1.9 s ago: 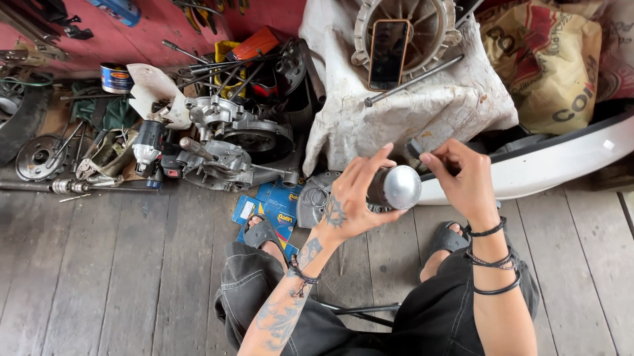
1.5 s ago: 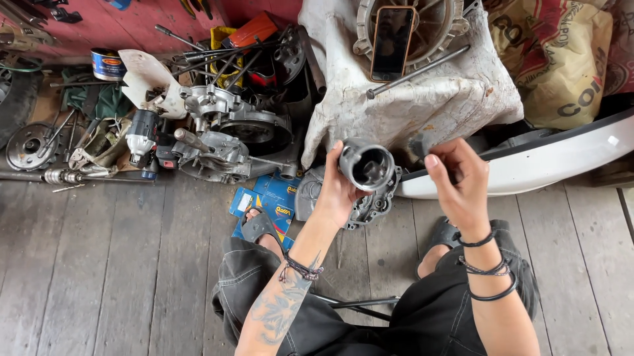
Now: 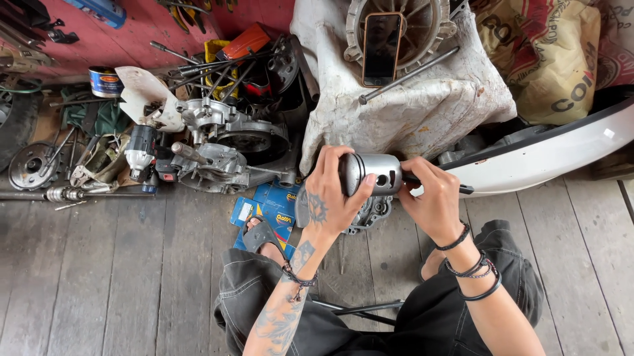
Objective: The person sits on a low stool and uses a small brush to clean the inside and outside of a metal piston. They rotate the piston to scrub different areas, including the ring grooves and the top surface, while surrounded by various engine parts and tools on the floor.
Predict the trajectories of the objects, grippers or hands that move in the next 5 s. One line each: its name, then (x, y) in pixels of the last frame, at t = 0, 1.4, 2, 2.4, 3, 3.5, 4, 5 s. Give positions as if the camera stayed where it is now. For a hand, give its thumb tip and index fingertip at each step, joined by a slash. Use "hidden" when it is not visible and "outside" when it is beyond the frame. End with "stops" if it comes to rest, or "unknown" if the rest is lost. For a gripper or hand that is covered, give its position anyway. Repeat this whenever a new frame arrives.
silver metal piston: (372, 174) (362, 174) (364, 177) (354, 154) (368, 167) (363, 169) (342, 174) (322, 188)
small black brush: (434, 183) (432, 179) (434, 180) (423, 176) (408, 187) (413, 181) (390, 190) (361, 207)
left hand: (374, 173)/(352, 154) (341, 166)/(347, 154) (342, 159)/(349, 158) (328, 144)/(357, 150) (375, 182)/(365, 159) (373, 179)/(360, 172) (335, 151)/(348, 160) (329, 164)/(312, 172)
right hand: (401, 176)/(401, 172) (404, 174)/(412, 176) (405, 173)/(415, 176) (408, 170)/(416, 170) (380, 199)/(389, 196) (383, 195)/(399, 190) (359, 208)/(379, 201) (346, 203)/(364, 215)

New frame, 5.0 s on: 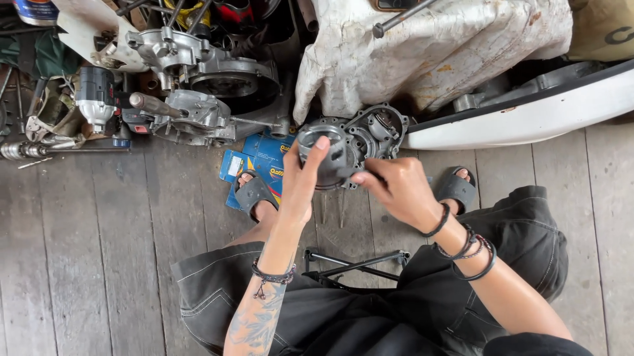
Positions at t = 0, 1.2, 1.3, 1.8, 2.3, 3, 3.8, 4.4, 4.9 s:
silver metal piston: (327, 154) (347, 154) (345, 153) (342, 156) (338, 160) (339, 165) (340, 161) (349, 163) (345, 158)
small black brush: (374, 176) (406, 158) (418, 148) (388, 143) (378, 167) (381, 165) (374, 180) (391, 166) (375, 181)
left hand: (338, 128)/(313, 130) (358, 146)/(352, 137) (353, 142)/(350, 134) (342, 133)/(343, 129) (355, 129)/(336, 126) (333, 134)/(334, 138) (352, 122)/(334, 127) (365, 129)/(352, 127) (349, 131)/(357, 131)
right hand: (356, 172)/(377, 184) (365, 177)/(394, 172) (377, 161)/(404, 165) (388, 146)/(391, 177) (383, 160)/(386, 194) (386, 159)/(397, 192) (379, 178)/(390, 201) (392, 169)/(394, 192) (380, 179)/(385, 202)

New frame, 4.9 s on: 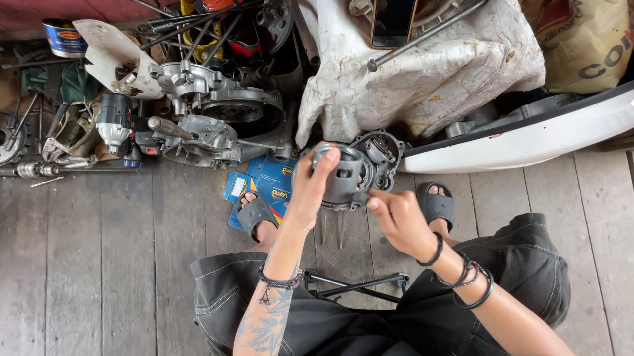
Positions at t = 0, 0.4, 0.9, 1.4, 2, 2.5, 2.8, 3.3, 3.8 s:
silver metal piston: (340, 176) (340, 175) (343, 172) (345, 172) (356, 170) (363, 170) (361, 168) stops
small black brush: (369, 199) (367, 201) (371, 197) (379, 182) (418, 165) (417, 169) stops
left hand: (343, 151)/(351, 153) (343, 151)/(353, 153) (345, 141)/(343, 142) (334, 146)/(348, 143) (358, 158)/(355, 148) (366, 160)/(364, 145) (365, 159)/(361, 144) (370, 160)/(355, 140) (364, 156)/(359, 154)
right hand: (373, 196)/(379, 219) (373, 198)/(380, 221) (380, 188)/(389, 218) (386, 178)/(395, 208) (390, 172)/(404, 169) (388, 183)/(401, 173) (390, 177)/(404, 171) (382, 185)/(397, 179) (385, 189)/(401, 183)

